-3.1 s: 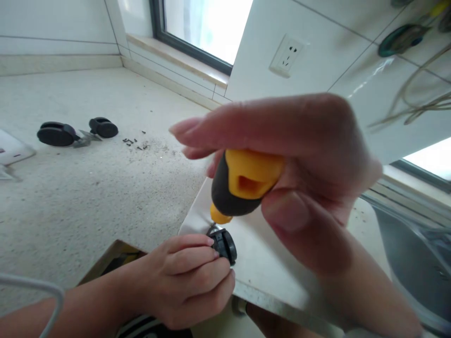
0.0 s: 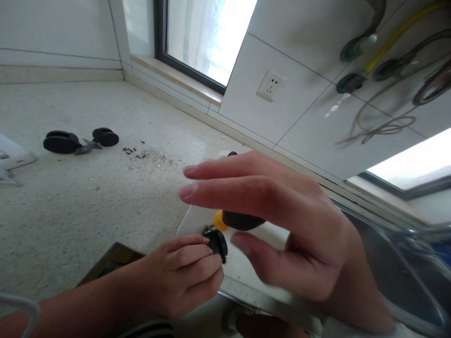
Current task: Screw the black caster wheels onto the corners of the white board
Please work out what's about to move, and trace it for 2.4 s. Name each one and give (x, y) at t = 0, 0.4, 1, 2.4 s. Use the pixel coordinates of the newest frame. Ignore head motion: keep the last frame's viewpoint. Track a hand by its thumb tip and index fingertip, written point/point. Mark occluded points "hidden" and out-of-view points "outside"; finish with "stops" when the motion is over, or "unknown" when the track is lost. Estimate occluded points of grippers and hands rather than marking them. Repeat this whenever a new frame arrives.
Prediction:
yellow and black screwdriver: (233, 221) (235, 222) (254, 205) (286, 196)
left hand: (212, 277)/(222, 275) (210, 277)/(221, 275) (213, 261)/(228, 260) (201, 283)/(222, 276)
right hand: (223, 233)/(192, 200) (214, 249)/(218, 201) (209, 221)/(237, 187) (316, 180)/(304, 188)

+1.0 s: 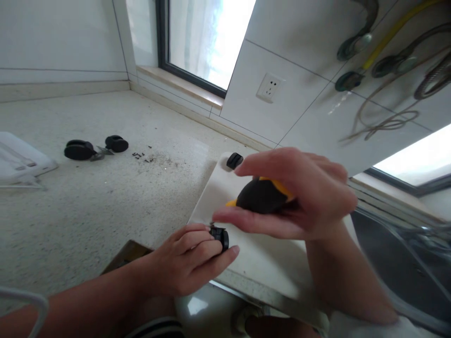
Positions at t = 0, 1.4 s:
yellow and black screwdriver: (254, 197) (288, 193)
left hand: (219, 256)/(234, 254) (209, 274)/(229, 268)
right hand: (215, 212)/(238, 182) (316, 177)/(306, 185)

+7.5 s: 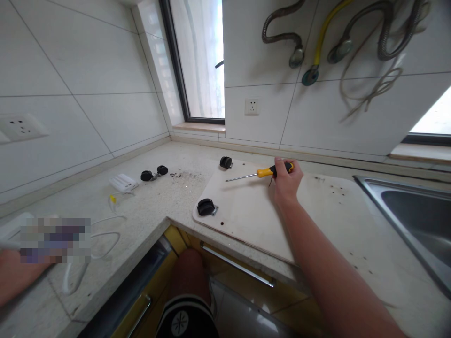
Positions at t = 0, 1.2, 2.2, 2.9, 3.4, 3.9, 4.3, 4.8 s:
yellow and black screwdriver: (264, 173) (265, 172) (280, 166) (407, 174) (376, 184) (372, 187) stops
black caster wheel: (147, 176) (147, 176) hidden (322, 165) (327, 182) (333, 184) stops
right hand: (276, 155)/(281, 165) (278, 154)/(283, 165) (302, 151)/(301, 164) outside (430, 180)/(409, 193) (421, 181)/(404, 196) (424, 183)/(400, 197) (415, 184)/(396, 196)

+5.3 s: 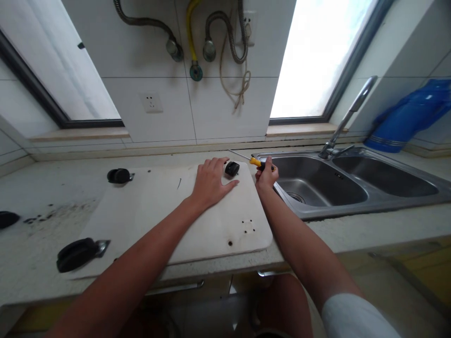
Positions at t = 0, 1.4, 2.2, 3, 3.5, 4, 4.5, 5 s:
small dark screw: hidden hidden (212, 142) (219, 156) (220, 157) stops
left hand: (235, 180)/(228, 161) (42, 216)/(29, 230) (210, 144)/(211, 143) (219, 154)/(216, 155) (221, 157)/(217, 155) (219, 158)/(218, 156) (218, 159)/(218, 157) (220, 160)/(221, 159)
right hand: (269, 157)/(265, 160) (271, 154)/(268, 165) (270, 154)/(264, 157) (273, 144)/(271, 157) (271, 145)/(272, 156) stops

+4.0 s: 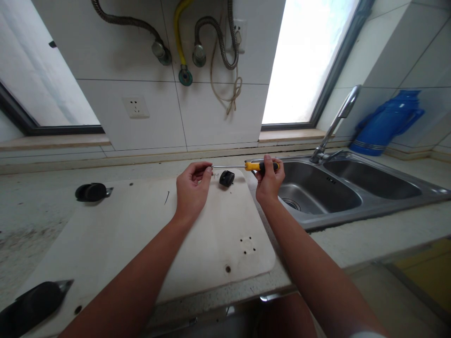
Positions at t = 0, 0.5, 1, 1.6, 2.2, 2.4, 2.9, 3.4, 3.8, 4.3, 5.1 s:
yellow and black screwdriver: (252, 166) (252, 166) (254, 167) (273, 147) (250, 140) (246, 143) (242, 145) (240, 146) (241, 148) (240, 152) (241, 153)
small dark screw: (212, 167) (212, 168) (215, 169) (228, 153) (238, 174) (240, 179) (239, 181) (237, 182) (239, 181) (241, 181) (243, 180)
left hand: (213, 167)/(212, 165) (212, 168)/(212, 166) (214, 169)/(215, 168) (231, 181)/(220, 166) (227, 183)/(223, 173) (229, 184)/(223, 174) (231, 185)/(223, 175) (230, 186)/(222, 176) stops
right hand: (268, 152)/(270, 162) (267, 152)/(270, 162) (270, 150)/(272, 162) (300, 126)/(298, 139) (250, 109)/(253, 106) (244, 111)/(246, 106) (237, 113)/(238, 109) (234, 114)/(237, 111) (235, 117)/(239, 114) (231, 120)/(235, 118) (234, 126)/(229, 128)

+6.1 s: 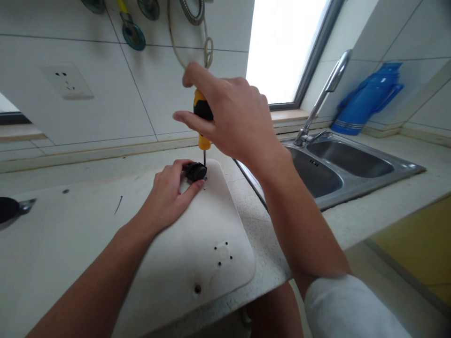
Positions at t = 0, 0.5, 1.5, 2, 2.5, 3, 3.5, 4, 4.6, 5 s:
yellow and black screwdriver: (204, 140) (204, 141) (206, 143) (198, 117) (206, 142) (205, 142) (201, 120) (204, 140) (193, 120) (205, 145)
right hand: (183, 110)/(180, 93) (189, 110)/(175, 90) (183, 113)/(186, 99) (188, 113)/(176, 94) (185, 110)/(186, 100) (186, 114)/(182, 90) (187, 116)/(180, 95) (185, 117)/(185, 99) (181, 119)/(170, 96) (174, 101)/(191, 88)

